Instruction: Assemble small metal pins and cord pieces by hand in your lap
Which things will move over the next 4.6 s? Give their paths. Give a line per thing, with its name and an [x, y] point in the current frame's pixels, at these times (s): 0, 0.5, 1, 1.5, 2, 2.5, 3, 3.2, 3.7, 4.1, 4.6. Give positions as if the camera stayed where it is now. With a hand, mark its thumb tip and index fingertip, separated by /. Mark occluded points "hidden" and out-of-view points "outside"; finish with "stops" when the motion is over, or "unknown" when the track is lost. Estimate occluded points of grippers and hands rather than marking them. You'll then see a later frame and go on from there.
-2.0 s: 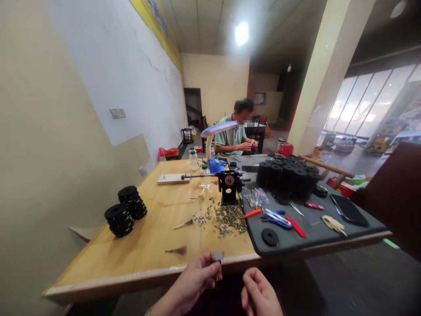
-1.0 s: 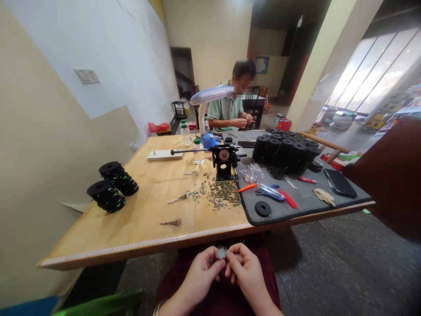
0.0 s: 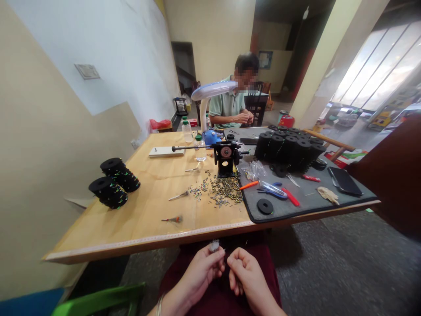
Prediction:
fan-shaped bundle of grey pins: [214, 248] [215, 247] [215, 247] [215, 249] [214, 246] [215, 247] [218, 251] [219, 252] [221, 253] [221, 253] [217, 253]
left hand: [226, 250]/[222, 255] [224, 250]/[220, 257] [224, 251]/[220, 257] [226, 253]/[221, 257] [223, 251]/[219, 258] [224, 253]/[220, 258] [229, 255]/[224, 261] stops
right hand: [228, 253]/[231, 265] [227, 253]/[230, 265] [227, 252]/[229, 265] [229, 250]/[230, 261] [227, 253]/[230, 265] [227, 252]/[230, 264] [229, 249]/[229, 258] [229, 249]/[230, 259] [230, 247]/[232, 258] [234, 245]/[235, 256] [230, 248]/[231, 257]

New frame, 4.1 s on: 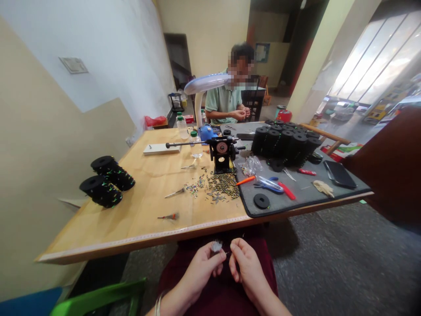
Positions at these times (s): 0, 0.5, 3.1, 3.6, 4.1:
fan-shaped bundle of grey pins: [216, 248] [212, 248] hidden [208, 166] [208, 166]
left hand: [229, 252]/[223, 259] [228, 251]/[223, 256] [215, 162]/[213, 158] [175, 192]/[176, 188] [172, 188]/[174, 186]

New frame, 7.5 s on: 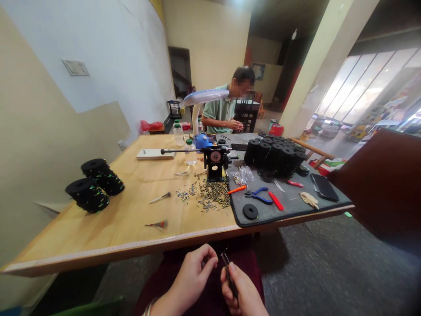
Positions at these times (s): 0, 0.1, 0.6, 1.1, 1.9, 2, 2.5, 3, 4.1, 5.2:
blue and silver utility knife: [228, 270] [228, 270] [228, 264] [232, 263] [263, 202] [260, 204] [265, 206] stops
thin cord with tiny beads: [220, 255] [220, 255] [221, 255] [224, 253] [222, 257] [218, 254] [196, 243] hidden [164, 240] [157, 240]
brush-like pin bundle with orange band: [158, 225] [158, 225] [158, 225] [158, 225] [158, 225] [158, 225] [158, 225] [162, 212] stops
left hand: [218, 257]/[216, 266] [218, 257]/[216, 267] [218, 261]/[218, 271] [220, 262]/[220, 271] [222, 266]/[218, 274] [219, 264]/[217, 272] [192, 243]/[192, 249] [156, 213]/[161, 214] [157, 271]/[167, 260] [146, 267]/[159, 253]
right hand: [231, 259]/[222, 278] [231, 259]/[222, 277] [229, 260]/[225, 275] [233, 260]/[229, 275] [262, 200]/[262, 203] [258, 204]/[256, 203] [196, 245]/[202, 252] [203, 235]/[207, 243] [170, 235]/[170, 244] [163, 236]/[164, 244]

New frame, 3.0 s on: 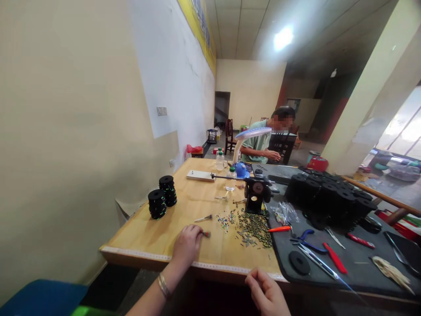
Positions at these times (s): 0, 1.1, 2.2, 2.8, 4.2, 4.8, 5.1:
thin cord with tiny beads: hidden [206, 266] [199, 263] [199, 262] [214, 265] [216, 267] [231, 272]
left hand: [200, 233]/[203, 236] [199, 299]/[209, 290] [189, 291]/[201, 279] [187, 286]/[198, 262] [192, 282]/[199, 264] [197, 276]/[202, 261] [228, 278]/[230, 278]
right hand: [247, 274]/[249, 287] [211, 261]/[210, 272] [204, 260]/[204, 270] [203, 261]/[202, 269] [232, 267]/[229, 273] [233, 269]/[229, 274] [235, 274]/[234, 278]

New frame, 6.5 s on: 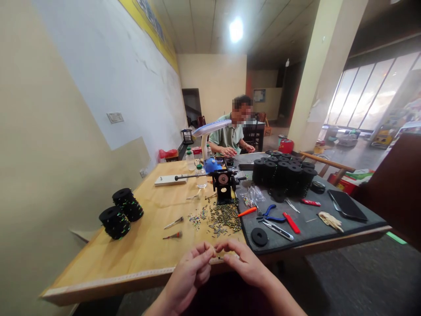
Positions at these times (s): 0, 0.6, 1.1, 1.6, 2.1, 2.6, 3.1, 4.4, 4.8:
thin cord with tiny beads: [217, 255] [216, 255] [216, 255] [214, 255] [215, 255] [215, 255] [212, 256] [220, 252] [228, 254]
left hand: [214, 249]/[211, 257] [213, 250]/[209, 260] [211, 249]/[208, 257] [212, 250]/[208, 259] [213, 250]/[208, 258] [211, 248]/[206, 256] [204, 247]/[201, 257] [221, 252]/[219, 258] [224, 252]/[221, 259]
right hand: [225, 256]/[218, 255] [218, 253]/[220, 258] [224, 257]/[223, 259] [217, 248]/[220, 257] [214, 251]/[223, 258] [219, 245]/[223, 257] [220, 254]/[222, 257] [223, 251]/[223, 253] [234, 251]/[233, 258]

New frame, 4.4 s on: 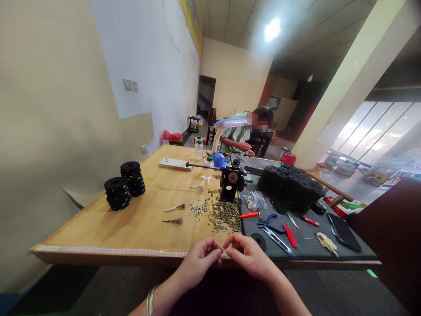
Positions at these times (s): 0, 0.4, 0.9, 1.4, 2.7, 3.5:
right hand: [227, 250]/[225, 251] [235, 252]/[234, 258] [240, 249]/[239, 255] [230, 249]/[228, 254] [233, 254]/[229, 256] [229, 253]/[227, 256]

